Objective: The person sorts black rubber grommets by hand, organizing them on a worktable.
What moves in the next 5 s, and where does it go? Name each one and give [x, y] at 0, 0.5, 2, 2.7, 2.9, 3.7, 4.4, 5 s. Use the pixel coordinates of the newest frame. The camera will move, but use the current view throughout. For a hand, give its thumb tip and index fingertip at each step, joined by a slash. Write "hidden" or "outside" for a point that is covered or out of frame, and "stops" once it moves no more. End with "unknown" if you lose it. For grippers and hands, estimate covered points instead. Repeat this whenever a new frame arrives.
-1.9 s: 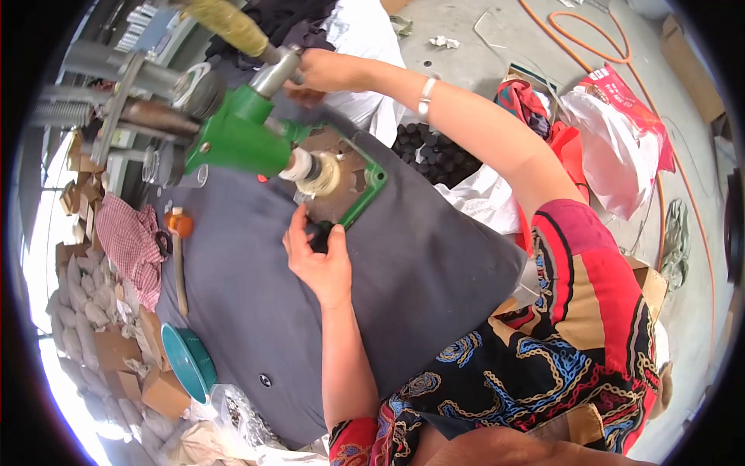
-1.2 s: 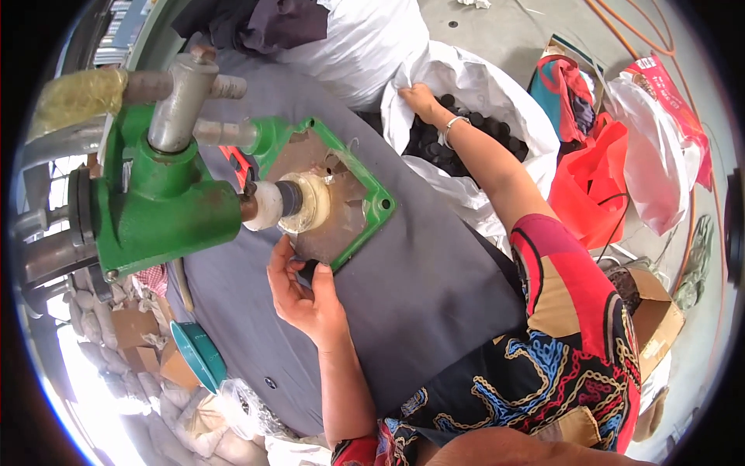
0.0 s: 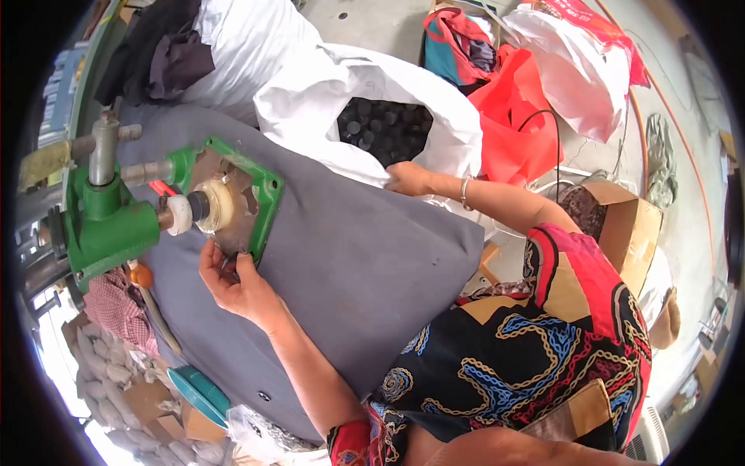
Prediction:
white woven sack partly filled with black grommets: [372, 119] [345, 137] [324, 126] [346, 108] [373, 117] [348, 102] [365, 101] [366, 98]
single black rubber grommet: [231, 268] [236, 262] [238, 263] [236, 271] [228, 268] [234, 270] [240, 258] [247, 229]
left hand: [240, 254]/[212, 239] [244, 248]/[218, 235] [243, 252]/[218, 237] [244, 258]/[216, 240] [241, 254]/[213, 237] [245, 259]/[216, 241] [244, 248]/[217, 233] [253, 235]/[226, 226]
right hand: [387, 191]/[392, 177] [357, 159]/[340, 154] [320, 146]/[325, 148] [331, 110]/[343, 110] [413, 175]/[410, 160] [262, 135]/[277, 106] [334, 134]/[341, 118] [406, 141]/[408, 131]

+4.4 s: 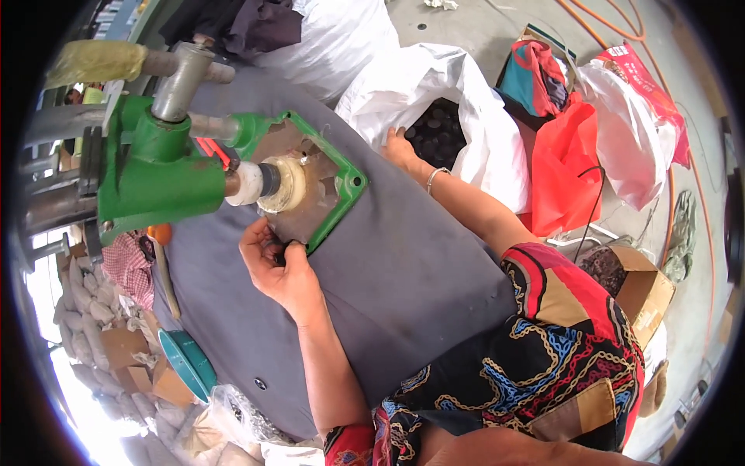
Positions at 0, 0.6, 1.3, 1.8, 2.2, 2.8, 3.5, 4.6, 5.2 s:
large white woven sack full of black grommets: [289, 457] [289, 457] [289, 457] [289, 457] [289, 457] [289, 457] [333, 454] [335, 453] [333, 428]
single black rubber grommet: [281, 255] [295, 226] hidden hidden hidden hidden hidden hidden hidden
left hand: [287, 245]/[260, 223] [299, 233]/[272, 218] [306, 228]/[266, 204] [352, 427]/[334, 429] [375, 447]/[362, 445] outside [294, 426]/[297, 416] [308, 443]/[296, 435] [296, 420]/[289, 411]
right hand: [384, 145]/[393, 130] [457, 169]/[460, 160] [523, 165]/[521, 169] [295, 395]/[277, 392] [267, 368]/[253, 366] [264, 423]/[252, 416] [267, 416]/[266, 414] [265, 420]/[262, 416] [257, 412]/[260, 407]

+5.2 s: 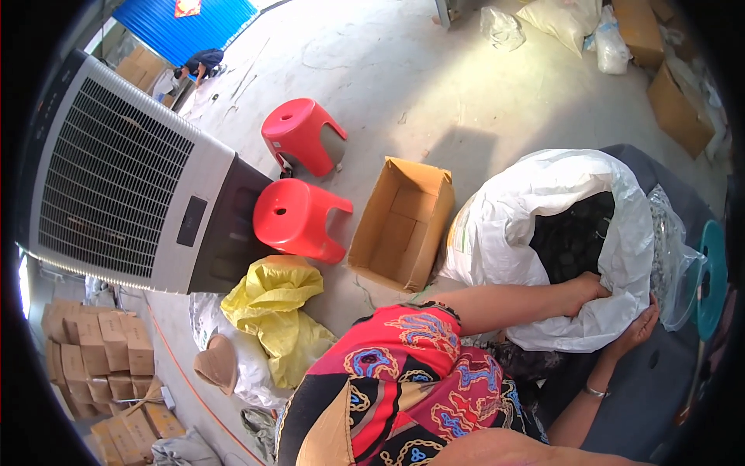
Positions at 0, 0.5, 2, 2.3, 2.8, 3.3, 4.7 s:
large white woven sack full of black grommets: [556, 245] [523, 188] [528, 216] [526, 225] [533, 236] [535, 231] [548, 226]
left hand: [611, 300]/[617, 292] [584, 224]/[593, 205] [561, 280]/[559, 285] [532, 327]/[529, 321] [509, 374]/[509, 366] [517, 358]/[519, 351] [511, 133]/[515, 116]
right hand: [653, 308]/[648, 293] [649, 296]/[644, 289] [617, 269]/[610, 258] [613, 279]/[612, 270] [583, 284]/[587, 286] [562, 232]/[588, 233] [619, 237]/[632, 216]

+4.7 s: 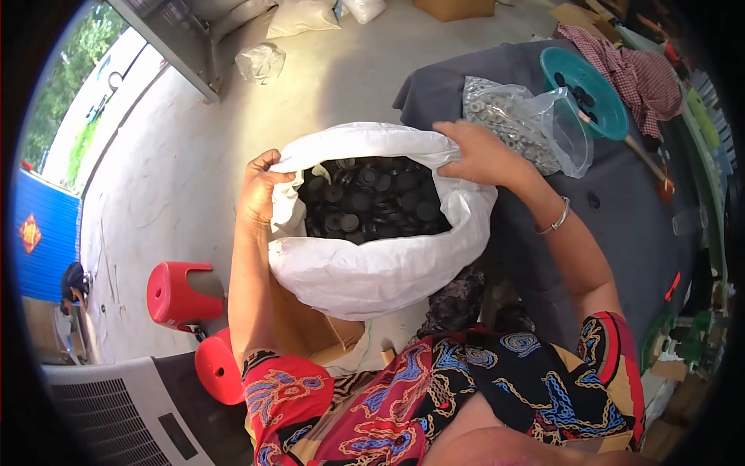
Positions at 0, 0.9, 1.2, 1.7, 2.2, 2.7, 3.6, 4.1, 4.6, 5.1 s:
large white woven sack full of black grommets: [375, 216] [370, 207] [365, 216] [356, 220] [354, 216] [362, 211] stops
left hand: [291, 178]/[284, 163] [371, 297]/[384, 263] [365, 321]/[362, 300] [288, 240]/[268, 214] [296, 186]/[294, 174] [363, 223]/[336, 188] [354, 181]/[352, 173] [360, 194]/[353, 183] [372, 204]/[336, 184] [357, 181]/[345, 170]
right hand: [435, 167]/[435, 138] [364, 91]/[373, 86] [350, 104]/[360, 79] [421, 271]/[422, 250] [402, 205]/[406, 191] [376, 190]/[397, 160] [372, 165]/[373, 159] [361, 190]/[375, 167] [380, 182]/[400, 147] [365, 173]/[366, 159]

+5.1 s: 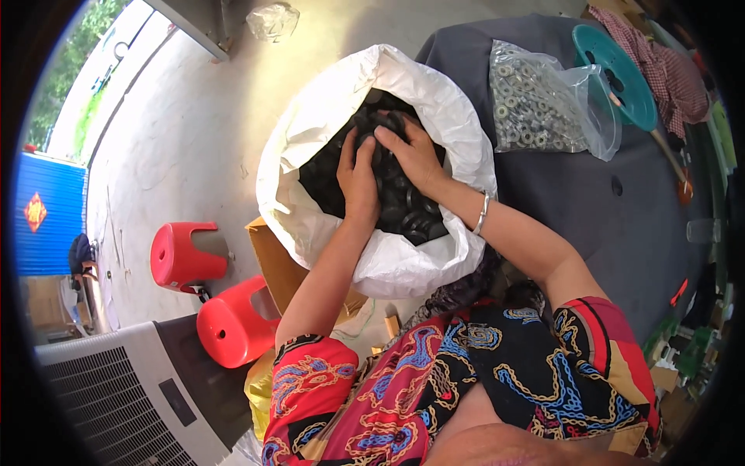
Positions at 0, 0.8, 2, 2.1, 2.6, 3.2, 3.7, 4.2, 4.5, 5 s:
handful of black rubber grommets: [378, 130] [417, 111] [591, 192] [589, 189] [609, 196] [609, 196] [609, 196] [609, 196] [609, 196] [615, 188]
handful of black rubber grommets: hidden hidden hidden hidden hidden [384, 155] [381, 130] [614, 179] [625, 219] [609, 215]
left hand: [370, 138]/[359, 126] [393, 120]/[380, 93] [612, 170]/[607, 140] [608, 167]/[603, 139] [378, 147]/[374, 142] [383, 172]/[368, 149] [365, 129]/[366, 117] [604, 173]/[609, 158] [626, 216]/[628, 202] [596, 184]/[605, 163]
right hand: [380, 130]/[382, 116] [405, 106]/[413, 91] [602, 197]/[623, 179] [602, 197]/[622, 179] [459, 173]/[454, 137] [393, 177]/[384, 132] [376, 140]/[373, 110] [599, 187]/[624, 165] [620, 226]/[636, 218] [625, 222]/[639, 207]

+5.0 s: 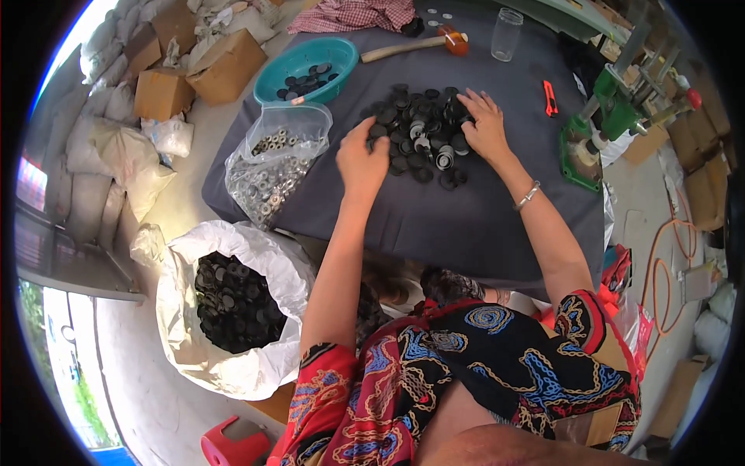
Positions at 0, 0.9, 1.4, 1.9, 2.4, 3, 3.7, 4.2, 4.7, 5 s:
large white woven sack full of black grommets: [236, 306] [236, 306] [236, 306] [236, 306] [236, 306] [224, 302] [221, 287] stops
handful of black rubber grommets: [410, 120] [432, 116] [420, 117] [424, 125] [433, 124] stops
handful of black rubber grommets: [433, 142] [461, 140] [449, 139] [459, 143] [455, 151] stops
left hand: [389, 141]/[377, 118] [448, 143]/[436, 117] [435, 168]/[430, 144] [375, 264]/[367, 244] [319, 350]/[300, 345] [314, 340]/[300, 336] [309, 306]/[314, 308] [347, 182]/[344, 181] [371, 184]/[368, 171] [408, 189]/[407, 173]
right hand: [461, 123]/[457, 98] [474, 155]/[474, 128] [466, 154]/[465, 130] [428, 115]/[428, 92] [298, 279]/[302, 259] [264, 250]/[258, 250] [262, 236]/[266, 218] [453, 156]/[449, 135] [459, 188]/[449, 164] [451, 183]/[442, 166]

